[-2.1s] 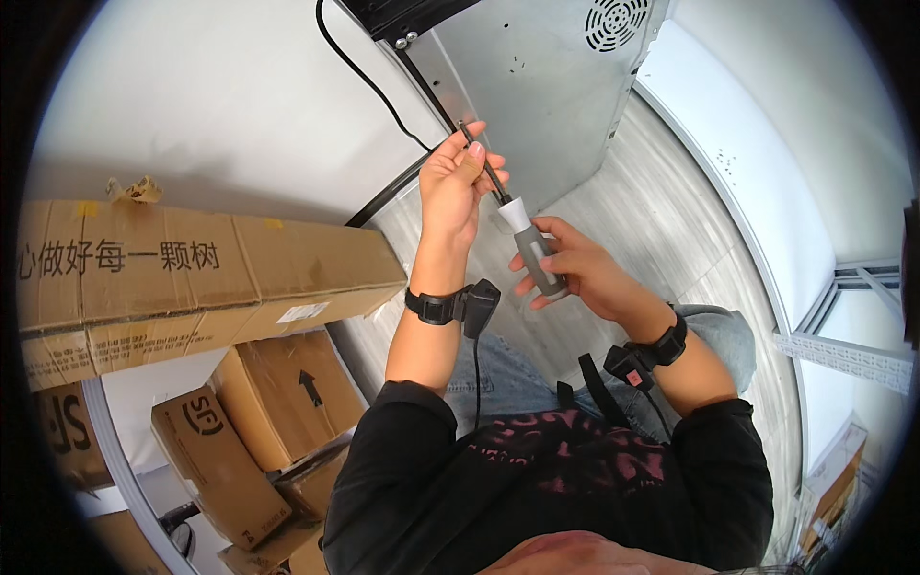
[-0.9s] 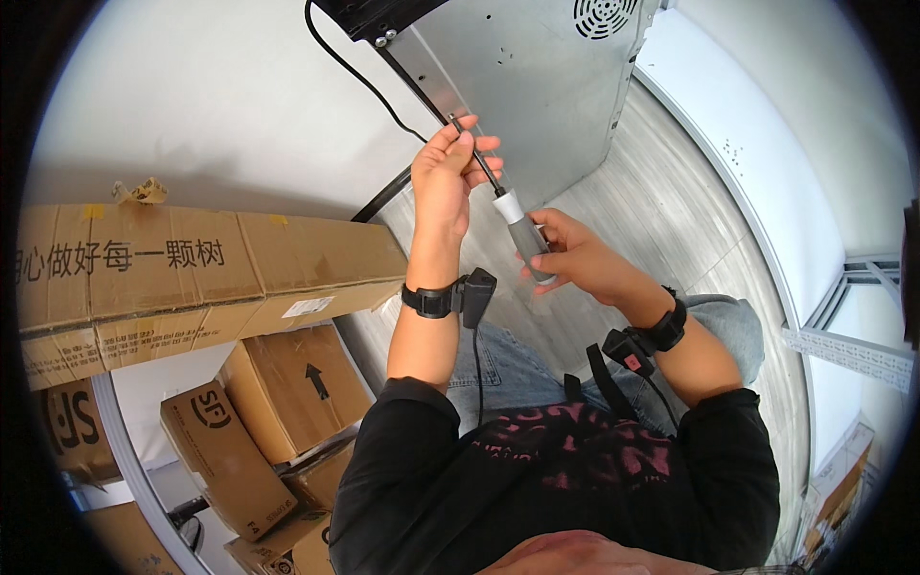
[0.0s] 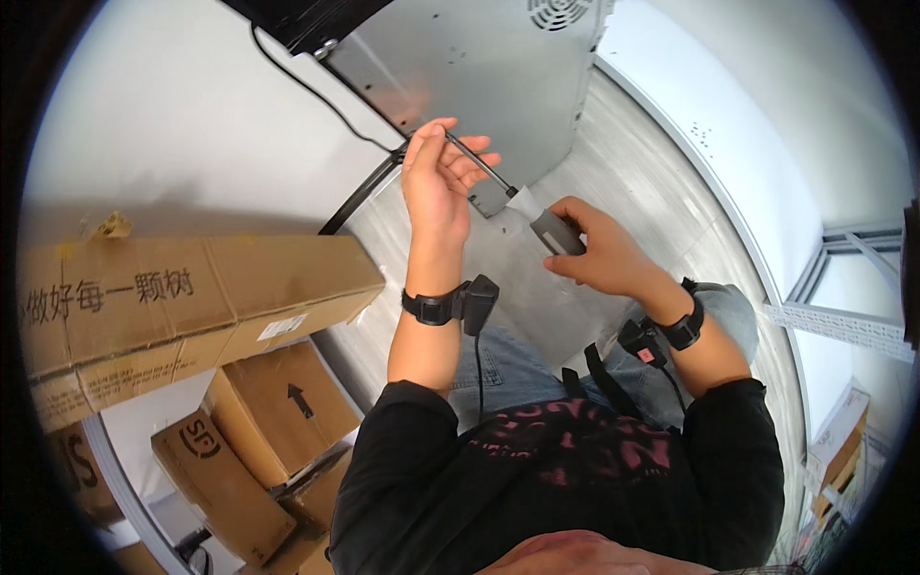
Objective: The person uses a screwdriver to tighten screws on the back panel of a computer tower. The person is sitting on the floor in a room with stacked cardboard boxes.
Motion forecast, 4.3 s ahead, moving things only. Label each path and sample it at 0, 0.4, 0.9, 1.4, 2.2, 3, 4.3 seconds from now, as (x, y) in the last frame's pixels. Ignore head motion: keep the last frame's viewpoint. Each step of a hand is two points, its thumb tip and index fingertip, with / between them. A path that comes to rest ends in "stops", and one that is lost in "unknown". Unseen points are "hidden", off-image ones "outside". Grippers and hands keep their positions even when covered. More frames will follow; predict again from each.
gray and white screwdriver: (536, 214) (690, 141) (727, 208) (724, 211) (701, 177) (631, 250) (655, 253)
small metal screw: (441, 129) (593, 91) (703, 156) hidden hidden hidden hidden
left hand: (432, 131)/(453, 121) (595, 87)/(604, 88) (702, 150)/(700, 152) (701, 145)/(699, 145) (670, 127)/(670, 133) (560, 201)/(575, 197) (626, 160)/(634, 151)
right hand: (549, 264)/(548, 223) (712, 170)/(699, 150) (734, 222)/(727, 208) (729, 223)/(724, 214) (709, 195)/(704, 178) (660, 281)/(644, 256) (675, 289)/(654, 259)

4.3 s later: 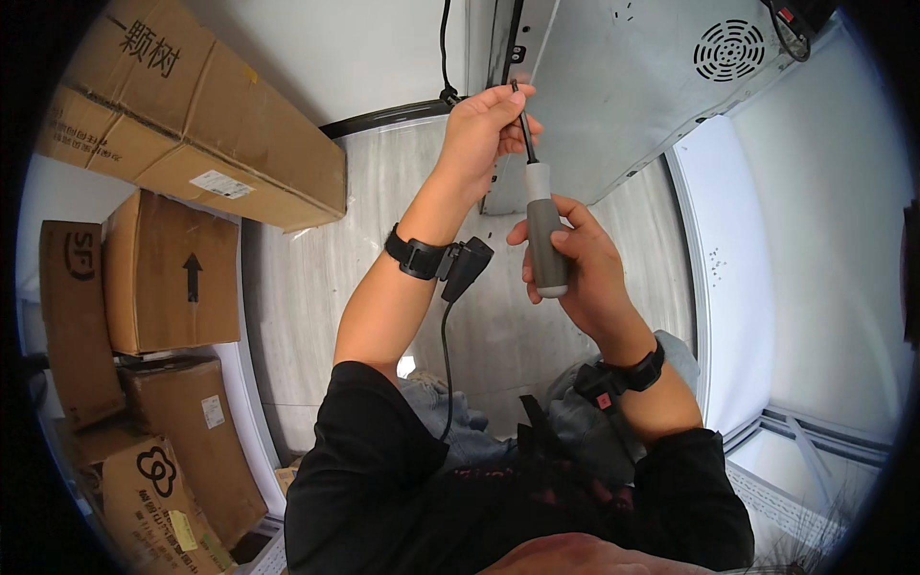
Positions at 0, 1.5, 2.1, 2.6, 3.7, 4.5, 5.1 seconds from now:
gray and white screwdriver: (539, 196) (526, 204) (521, 199) (526, 205) (518, 207) stops
left hand: (518, 92)/(533, 93) (527, 107)/(536, 108) (518, 101)/(527, 117) (522, 106)/(525, 128) (523, 115)/(524, 112) (522, 116)/(525, 103) (524, 115)/(525, 103)
right hand: (558, 232)/(537, 201) (534, 262)/(510, 224) (545, 261)/(508, 225) (520, 257)/(505, 227) (488, 269)/(508, 238) (508, 266)/(499, 221) (521, 272)/(503, 237)

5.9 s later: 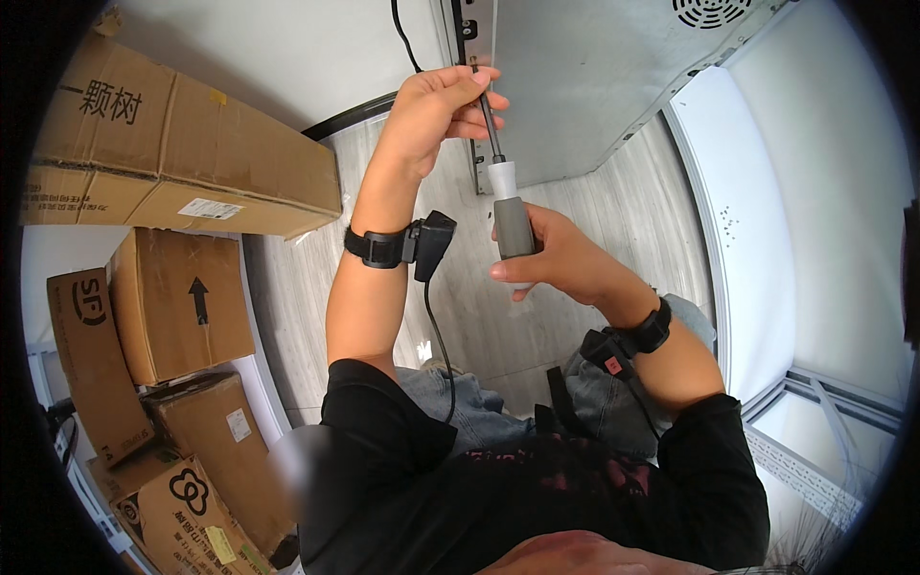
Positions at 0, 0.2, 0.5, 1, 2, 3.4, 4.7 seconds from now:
gray and white screwdriver: (505, 193) (507, 192) (500, 194) (505, 203) (741, 279) (717, 269) (630, 326)
small metal screw: (473, 59) (471, 60) (473, 61) (474, 70) (734, 196) hidden hidden
left hand: (487, 78)/(496, 74) (488, 82)/(494, 78) (482, 70)/(496, 75) (476, 71)/(494, 86) (731, 189)/(732, 194) (701, 195)/(700, 201) (621, 221)/(635, 212)
right hand: (493, 273)/(488, 232) (494, 270)/(489, 225) (496, 272)/(490, 229) (490, 276)/(494, 240) (741, 291)/(739, 280) (719, 281)/(714, 274) (656, 364)/(619, 350)

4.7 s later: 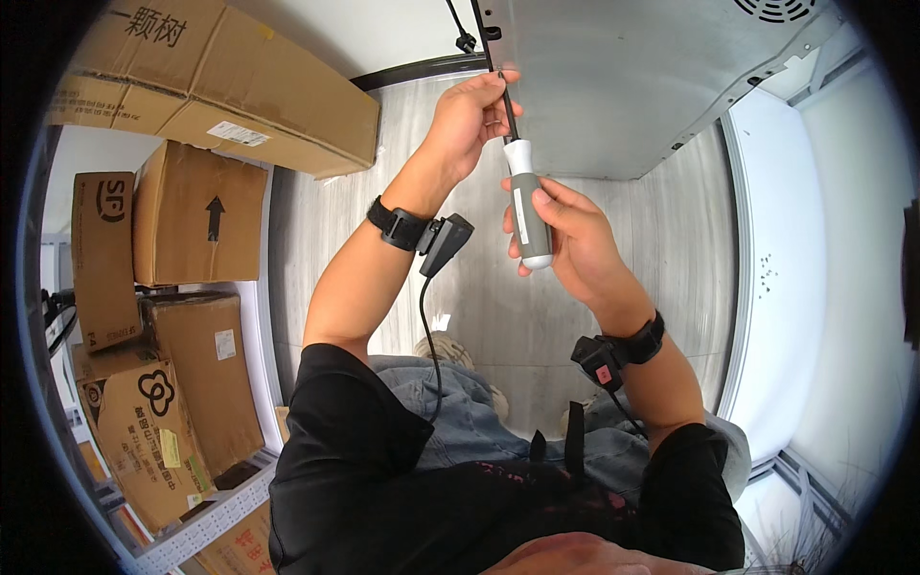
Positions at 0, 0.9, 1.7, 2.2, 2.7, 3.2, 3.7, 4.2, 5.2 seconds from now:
gray and white screwdriver: (522, 171) (505, 177) (504, 177) (504, 180) (508, 181) (511, 181) (511, 181) (508, 194) (787, 305)
small metal screw: hidden (496, 71) (499, 70) (498, 70) (498, 68) (500, 67) (500, 68) (606, 112) (756, 221)
left hand: (497, 81)/(517, 79) (502, 81)/(511, 82) (509, 86)/(515, 86) (507, 88)/(513, 87) (508, 85)/(513, 85) (512, 83)/(514, 91) (499, 68)/(513, 84) (494, 81)/(511, 86) (765, 219)/(766, 226)
right hand: (539, 188)/(504, 187) (501, 221)/(497, 188) (498, 227)/(499, 198) (504, 231)/(500, 201) (494, 234)/(497, 198) (494, 235)/(499, 203) (491, 236)/(498, 215) (500, 242)/(499, 218) (795, 331)/(783, 311)

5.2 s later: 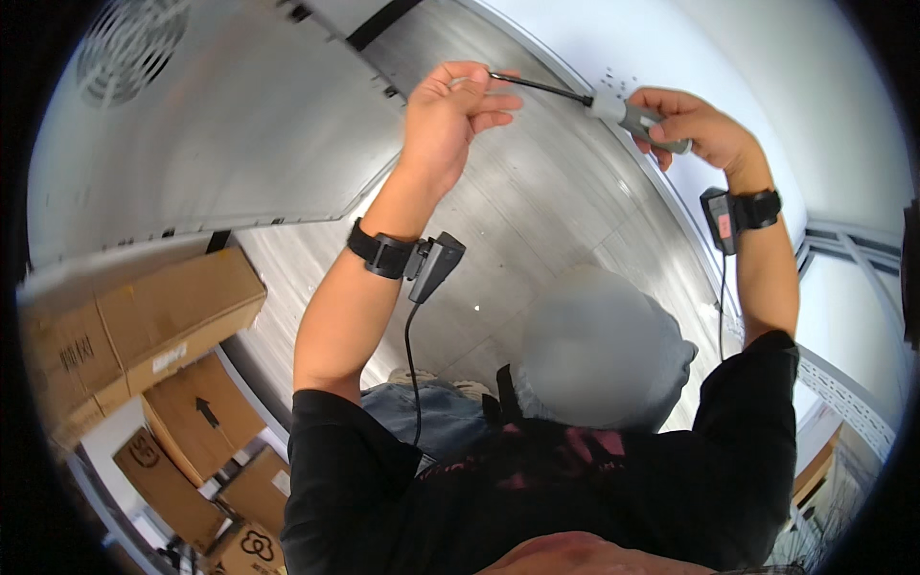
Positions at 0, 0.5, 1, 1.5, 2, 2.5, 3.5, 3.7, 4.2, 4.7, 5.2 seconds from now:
gray and white screwdriver: (618, 112) (664, 198) (663, 199) (608, 138) (365, 220) (363, 280) stops
small metal screw: (489, 75) (595, 104) (599, 103) hidden hidden hidden hidden hidden hidden hidden hidden
left hand: (480, 68)/(491, 72) (596, 106)/(593, 106) (599, 111)/(595, 104) (517, 96)/(520, 92) (273, 223)/(295, 210) (310, 241)/(326, 226) (304, 229)/(316, 219) (305, 229)/(315, 220) (312, 229)/(315, 220) stops
right hand: (652, 132)/(626, 120) (673, 213)/(664, 203) (669, 216)/(661, 203) (624, 158)/(613, 139) (386, 246)/(397, 232) (365, 304)/(377, 303) (368, 296)/(358, 295) (366, 297)/(354, 298) (359, 317)/(362, 292) (368, 321)/(369, 291) (372, 320)/(370, 290)

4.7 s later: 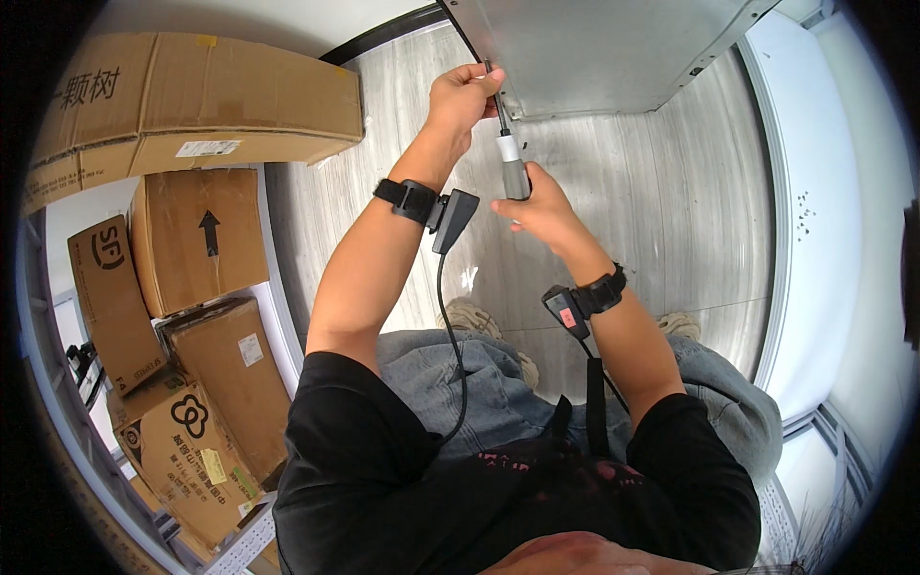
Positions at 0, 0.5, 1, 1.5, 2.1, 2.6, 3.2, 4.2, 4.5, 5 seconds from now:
gray and white screwdriver: (510, 157) (512, 157) (513, 157) (508, 160) (509, 160) (510, 161) (507, 162) (517, 172) (614, 181) (734, 227)
small metal screw: (487, 60) (488, 61) (486, 59) (485, 61) (485, 61) (486, 61) (487, 62) (501, 73) (613, 80) (763, 153)
left hand: (498, 72)/(501, 73) (502, 74)/(502, 74) (498, 74)/(501, 75) (490, 73)/(496, 71) (487, 71)/(497, 71) (486, 61)/(496, 71) (480, 66)/(497, 70) (498, 69)/(511, 70) (614, 74)/(620, 79) (764, 153)/(763, 153)
right hand: (497, 205)/(507, 176) (499, 207)/(507, 176) (506, 203)/(512, 169) (505, 207)/(499, 169) (510, 206)/(503, 170) (508, 201)/(501, 177) (501, 211)/(495, 185) (514, 221)/(514, 196) (598, 202)/(598, 203) (731, 223)/(717, 234)

